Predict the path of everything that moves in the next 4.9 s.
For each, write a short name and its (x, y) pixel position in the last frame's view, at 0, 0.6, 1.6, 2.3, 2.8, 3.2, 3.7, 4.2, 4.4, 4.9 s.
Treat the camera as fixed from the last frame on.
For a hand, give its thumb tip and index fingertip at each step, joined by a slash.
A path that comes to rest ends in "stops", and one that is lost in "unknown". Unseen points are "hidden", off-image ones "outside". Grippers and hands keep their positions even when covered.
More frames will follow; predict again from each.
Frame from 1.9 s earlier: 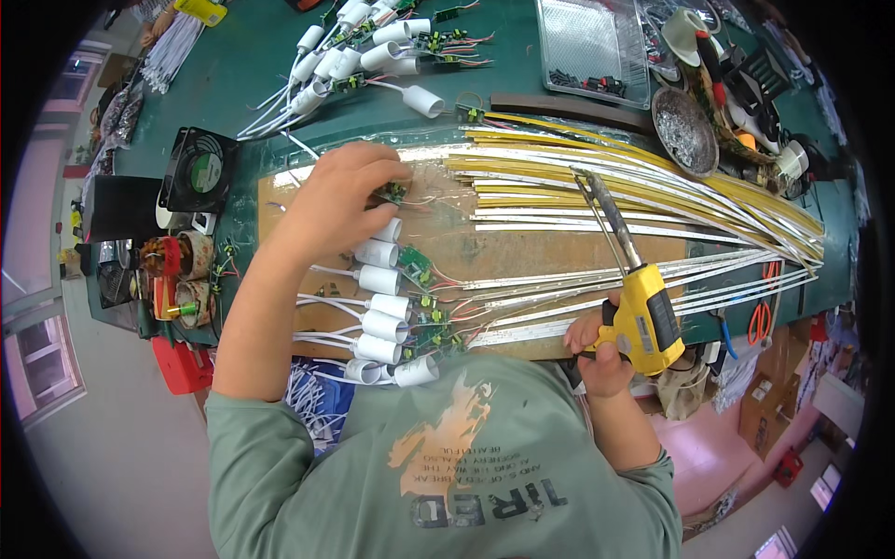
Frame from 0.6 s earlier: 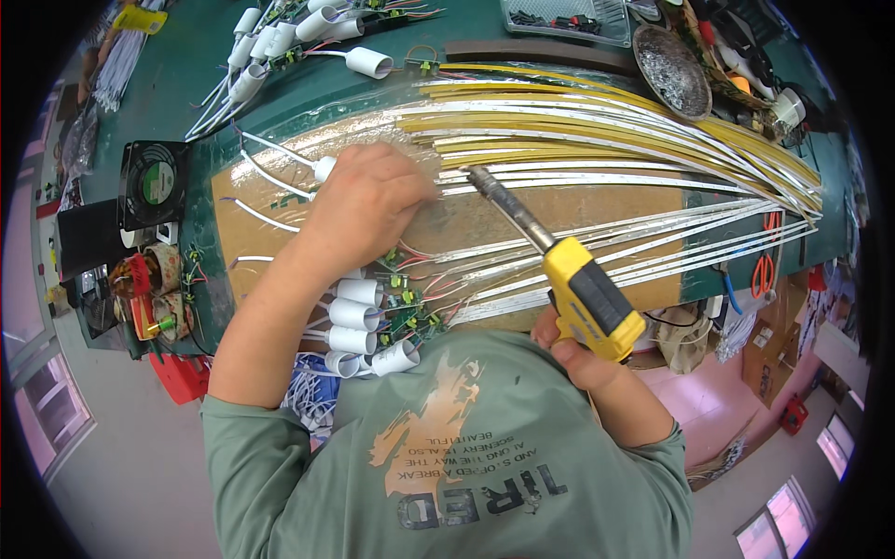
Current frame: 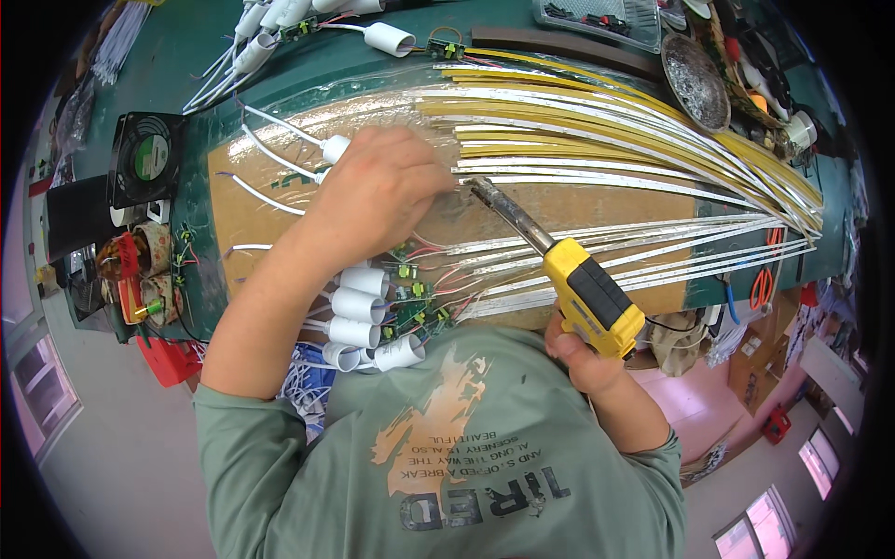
yellow soldering gun: (576, 279) (583, 280) (609, 281) (741, 218) (580, 282) stops
right hand: (548, 343)/(557, 307) (550, 343)/(558, 291) (570, 341)/(573, 284) (700, 261)/(706, 213) (554, 344)/(562, 304) (555, 340)/(564, 285) stops

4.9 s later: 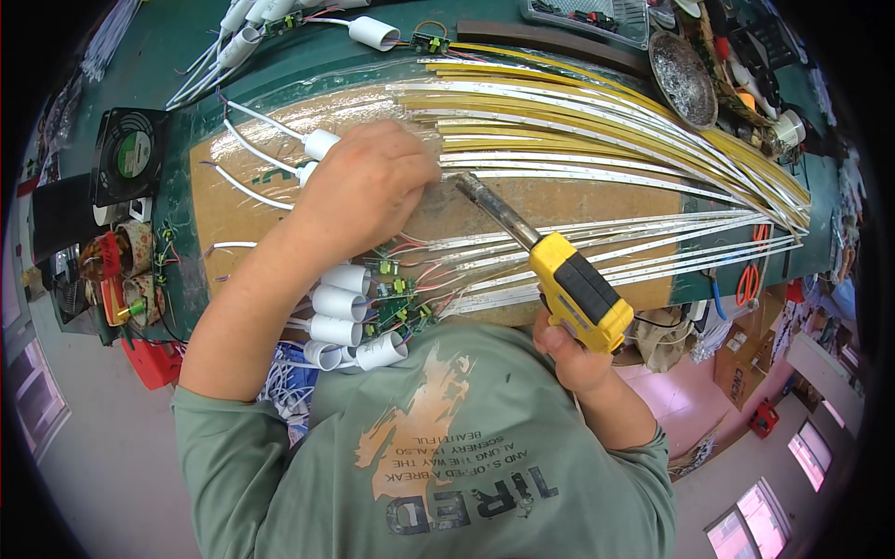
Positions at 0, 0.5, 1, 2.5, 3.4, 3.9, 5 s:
yellow soldering gun: (566, 275) (564, 270) (574, 275) (574, 291) (568, 284) hidden (585, 284)
right hand: (540, 333)/(545, 284) (537, 329)/(544, 288) (542, 338)/(545, 294) (533, 353)/(540, 323) (532, 342)/(541, 318) unknown

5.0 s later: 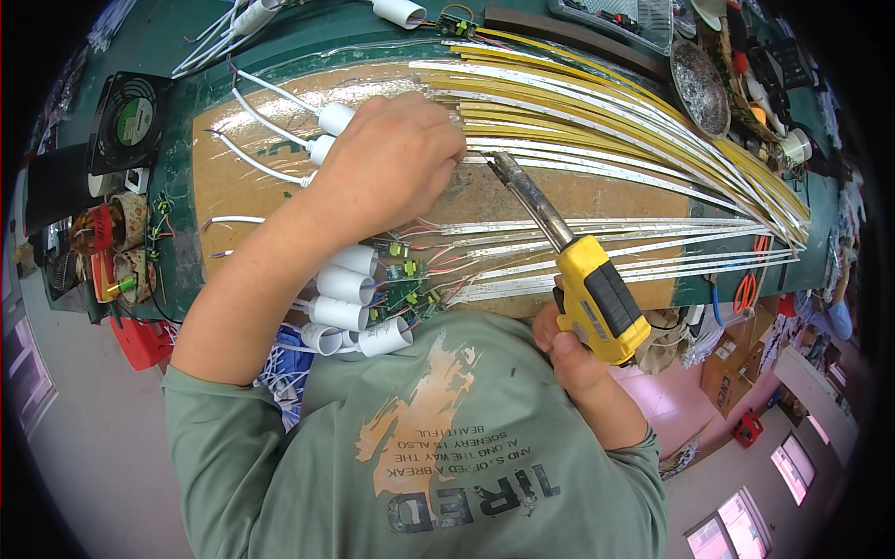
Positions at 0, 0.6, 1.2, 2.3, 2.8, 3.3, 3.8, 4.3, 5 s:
yellow soldering gun: (593, 279) (602, 281) (617, 280) (610, 279) (620, 287) stops
white lamp socket with cable and driver board: (337, 120) (338, 119) (340, 119) (343, 122) (363, 267) (355, 257) stops
long white LED strip: (617, 172) (617, 172) (617, 172) (626, 179) (638, 238) hidden hidden hidden hidden
left hand: (446, 163)/(447, 153) (447, 162)/(448, 155) (445, 162)/(447, 155) (368, 157)/(390, 121) (380, 274)/(400, 225) (449, 170)/(441, 157) (446, 146)/(441, 137) (454, 152)/(439, 145) (432, 105)/(437, 90)
right hand: (544, 340)/(549, 304) (552, 343)/(559, 272) (566, 326)/(571, 296) (557, 321)/(562, 313) (571, 329)/(567, 322) (572, 324)/(566, 320) (569, 325)/(568, 319) (572, 327)/(574, 306) (573, 327)/(578, 307)

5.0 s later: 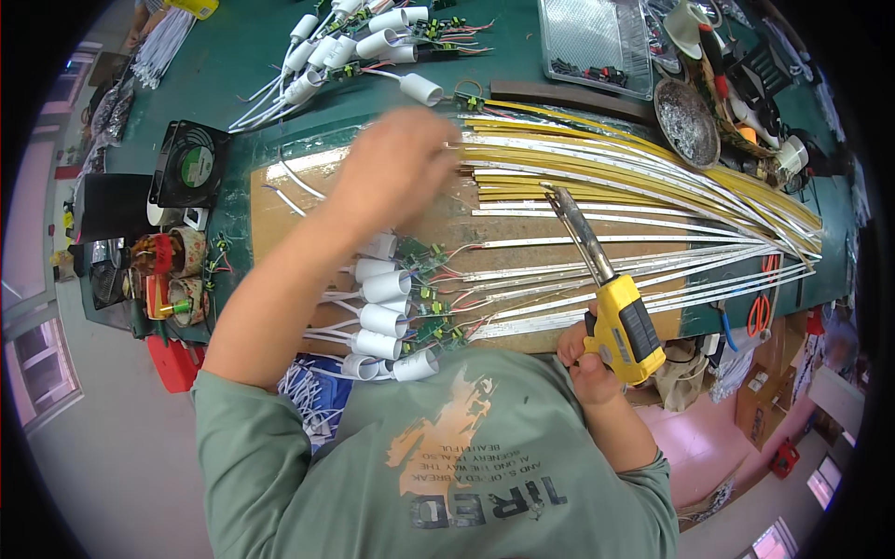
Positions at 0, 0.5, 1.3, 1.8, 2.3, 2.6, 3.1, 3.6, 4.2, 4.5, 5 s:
yellow soldering gun: (625, 314) (617, 313) (609, 313) (573, 316) stops
white lamp socket with cable and driver board: (421, 89) (421, 87) (393, 171) stops
left hand: (451, 171)/(455, 158) (467, 109)/(478, 96) (454, 214)/(459, 206) (450, 215)/(454, 207) (448, 223)/(455, 215) (448, 224)/(454, 215) (450, 224)/(454, 216) (452, 222)/(451, 218) (450, 224)/(455, 215) (451, 223)/(455, 215) (457, 229)/(456, 218)
right hand: (579, 357)/(584, 340) (578, 354)/(578, 352) (565, 355)/(568, 348) (538, 373)/(548, 337) (539, 365)/(549, 337) (543, 361)/(551, 336) (542, 360)/(547, 337) (548, 359)/(550, 345) stops

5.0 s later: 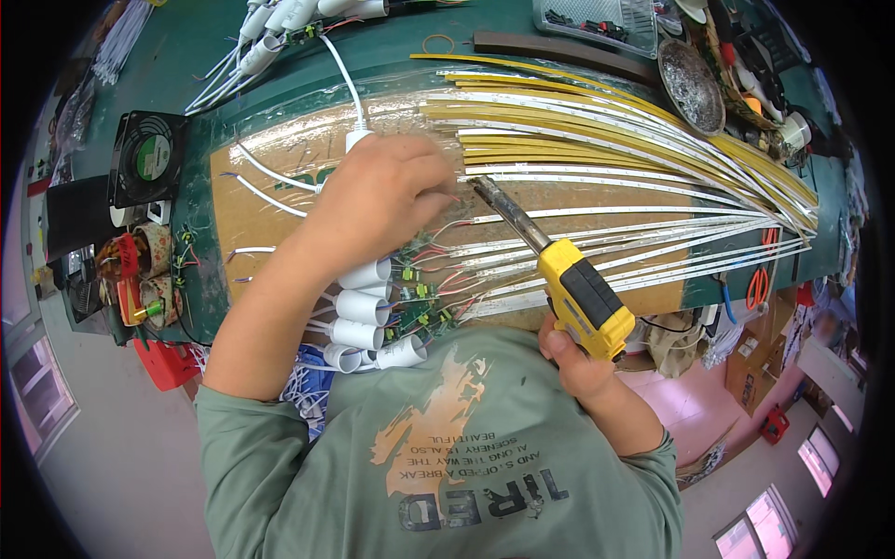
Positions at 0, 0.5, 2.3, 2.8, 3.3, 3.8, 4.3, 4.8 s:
left hand: (440, 198)/(440, 186) (443, 188)/(435, 182) (441, 182)/(437, 177) (442, 183)/(437, 178) (440, 182)/(437, 178) (432, 184)/(439, 170) (449, 181)/(450, 168) (449, 182)/(443, 175)
right hand: (541, 337)/(547, 321) (541, 337)/(545, 318) (546, 344)/(553, 288) (553, 339)/(557, 323) (551, 337)/(555, 322) (551, 337)/(558, 303) unknown

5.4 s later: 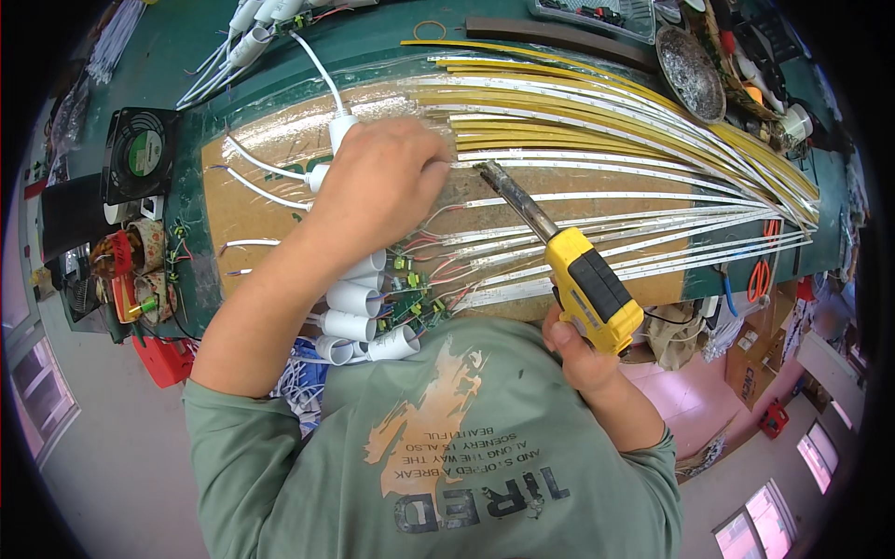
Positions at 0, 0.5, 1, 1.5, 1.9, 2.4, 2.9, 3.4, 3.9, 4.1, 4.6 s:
yellow soldering gun: (580, 273) (572, 271) (570, 268) (594, 273) (598, 273) (593, 273) (591, 271) (592, 271) (595, 272) (604, 281) (626, 283)
white lamp socket with cable and driver board: (344, 131) (346, 132) (345, 133) (346, 132) (345, 133) (345, 133) (344, 133) (345, 133) (341, 132) (343, 132) (338, 244)
long white LED strip: (613, 168) (613, 168) (613, 168) (613, 168) (613, 168) (613, 168) (613, 168) (613, 168) (615, 167) (623, 178) (640, 219)
left hand: (442, 164)/(434, 159) (441, 167)/(434, 164) (442, 166)/(435, 163) (443, 166)/(435, 164) (441, 166)/(435, 162) (440, 166)/(434, 163) (440, 166)/(434, 163) (440, 166)/(432, 164) (431, 169)/(431, 157) (408, 177)/(419, 162) (442, 301)/(450, 261)
right hand: (546, 326)/(550, 310) (539, 331)/(549, 305) (537, 329)/(545, 301) (555, 329)/(555, 336) (551, 339)/(555, 273) (549, 338)/(554, 274) (546, 337)/(553, 272) (547, 339)/(553, 272) (553, 327)/(554, 333) (559, 333)/(561, 335) (578, 339)/(578, 259)

